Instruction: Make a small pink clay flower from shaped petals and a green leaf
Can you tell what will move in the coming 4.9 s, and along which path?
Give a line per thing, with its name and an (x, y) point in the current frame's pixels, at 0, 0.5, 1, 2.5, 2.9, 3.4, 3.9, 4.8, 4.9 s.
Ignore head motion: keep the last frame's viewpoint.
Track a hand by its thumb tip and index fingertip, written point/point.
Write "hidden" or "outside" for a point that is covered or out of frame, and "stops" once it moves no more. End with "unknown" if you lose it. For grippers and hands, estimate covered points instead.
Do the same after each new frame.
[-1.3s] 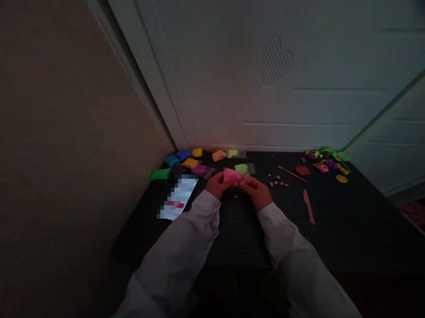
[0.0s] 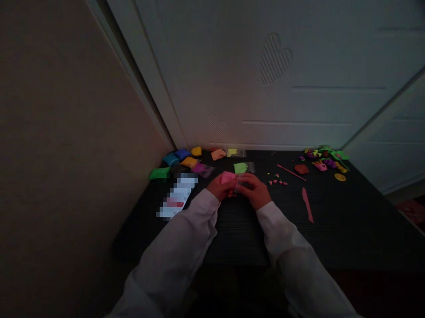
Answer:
clear bag of pink clay: (230, 178) (231, 179) (231, 179) (230, 181) (215, 168) (217, 168) (222, 172) (228, 178) (229, 178)
left hand: (238, 182)/(235, 179) (239, 183)/(238, 179) (233, 176)/(232, 177) (236, 181)/(234, 180) (217, 167)/(215, 170) (217, 167)/(216, 171) (226, 172)/(224, 171) (231, 183)/(231, 178) (230, 184)/(232, 179)
right hand: (237, 187)/(236, 181) (240, 184)/(238, 182) (242, 183)/(240, 181) (238, 186)/(236, 182) (249, 177)/(243, 176) (236, 197)/(233, 197) (241, 195)/(236, 193) (241, 186)/(237, 182) (242, 185)/(238, 182)

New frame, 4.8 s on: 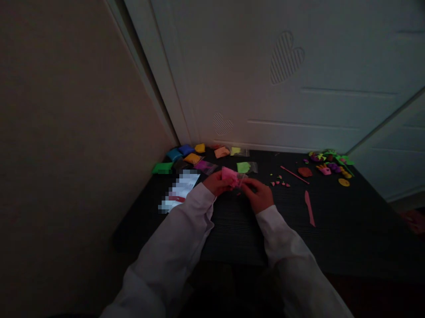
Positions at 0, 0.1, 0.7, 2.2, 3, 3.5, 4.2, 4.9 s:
clear bag of pink clay: (231, 177) (232, 177) (233, 178) (232, 179) (230, 176) (229, 176) (223, 169) (222, 170)
small piece of pink clay: hidden hidden hidden hidden (238, 194) (238, 194) (239, 192) (245, 186)
left hand: (233, 181)/(234, 177) (233, 182)/(234, 177) (235, 184)/(236, 180) (236, 183)/(236, 180) (233, 179)/(232, 176) (231, 178)/(233, 175) (223, 170)/(223, 168) (222, 169)/(223, 169)
right hand: (243, 185)/(239, 181) (244, 184)/(240, 181) (241, 187)/(237, 182) (241, 189)/(238, 185) (243, 183)/(242, 180) (245, 183)/(243, 182) (238, 193)/(236, 193) (243, 184)/(250, 187)

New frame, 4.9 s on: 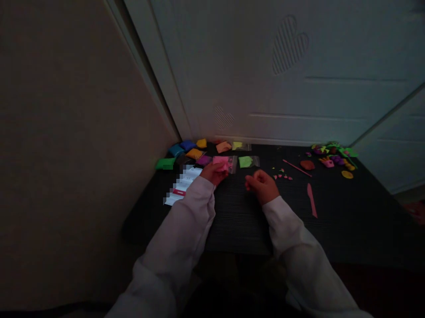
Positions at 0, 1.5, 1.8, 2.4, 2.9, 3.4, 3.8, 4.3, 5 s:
clear bag of pink clay: (224, 163) (239, 180) (237, 177) (236, 176) (236, 174) (233, 171) (234, 170) (236, 174) (227, 163)
left hand: (224, 163)/(225, 163) (239, 174)/(239, 175) (237, 172)/(237, 172) (236, 171)/(236, 171) (236, 169)/(234, 169) (232, 165)/(231, 166) (231, 164)/(231, 165) (235, 168)/(234, 169) (228, 171)/(231, 161)
right hand: (245, 177)/(252, 180) (251, 174)/(250, 176) (249, 173)/(248, 175) (248, 175)/(246, 178) (247, 176)/(246, 180) (246, 177)/(244, 180) (245, 177)/(245, 181) (246, 175)/(246, 179) (249, 174)/(248, 172)

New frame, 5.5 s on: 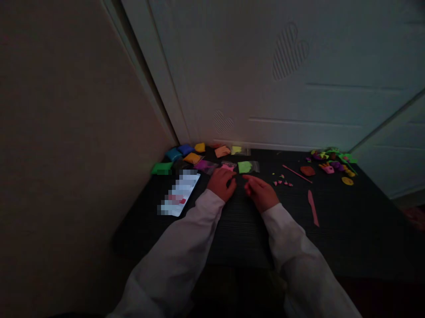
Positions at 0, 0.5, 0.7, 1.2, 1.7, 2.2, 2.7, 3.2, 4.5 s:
small piece of pink clay: (245, 178) (265, 179) (269, 173) (255, 184) (270, 171) (267, 176) (264, 180) (263, 179) (249, 201)
left hand: (234, 180)/(237, 174) (240, 183)/(243, 180) (244, 185)/(246, 183) (251, 185)/(255, 188) (248, 184)/(247, 183) (250, 190)/(247, 182) (250, 185)/(248, 186) (253, 194)/(249, 191) (246, 183)/(247, 186)
right hand: (249, 180)/(245, 177) (269, 170)/(269, 174) (274, 168)/(272, 171) (257, 187)/(253, 182) (274, 177)/(269, 170) (268, 179)/(267, 180) (266, 181)/(264, 182) (265, 181)/(264, 181) (251, 218)/(247, 201)

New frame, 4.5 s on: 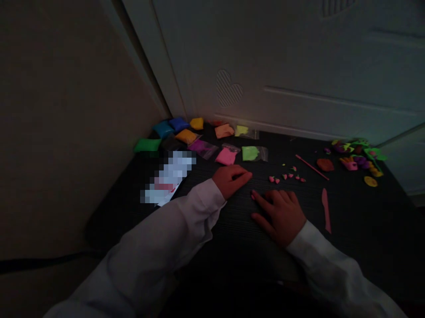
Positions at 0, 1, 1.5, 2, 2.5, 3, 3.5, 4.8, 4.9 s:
small piece of pink clay: (253, 197) (252, 198) (250, 197) (250, 195) (249, 195) (247, 196) (243, 202) (247, 194) (250, 191)
small piece of pink clay: (250, 175) (250, 175) (248, 169) (246, 167) stops
left hand: (252, 175)/(251, 179) (252, 175)/(252, 179) (249, 169)/(250, 177) (247, 166)/(247, 176) stops
right hand: (253, 219)/(250, 196) (255, 226)/(250, 198) (254, 227)/(247, 198) (252, 226)/(247, 197) (251, 220)/(246, 196) (249, 224)/(243, 197) (250, 224)/(243, 198) (251, 214)/(247, 189) (252, 212)/(249, 187)

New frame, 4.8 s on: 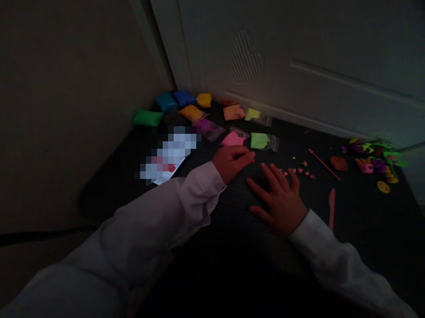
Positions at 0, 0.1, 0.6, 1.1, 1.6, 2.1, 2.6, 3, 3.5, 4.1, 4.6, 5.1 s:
small piece of pink clay: (251, 184) (255, 181) (254, 181) (259, 178) (258, 179) (246, 190) (247, 188) (244, 189) (243, 190) (249, 186) (252, 186) (248, 186)
right hand: (254, 205)/(252, 178) (255, 202)/(254, 177) (254, 205)/(253, 179) (255, 205)/(254, 179) (254, 205)/(254, 179) (249, 217)/(243, 188) (246, 216)/(243, 186) (245, 218)/(243, 186) (245, 218)/(242, 186) (246, 215)/(245, 185) (246, 216)/(245, 186) (245, 221)/(243, 188)

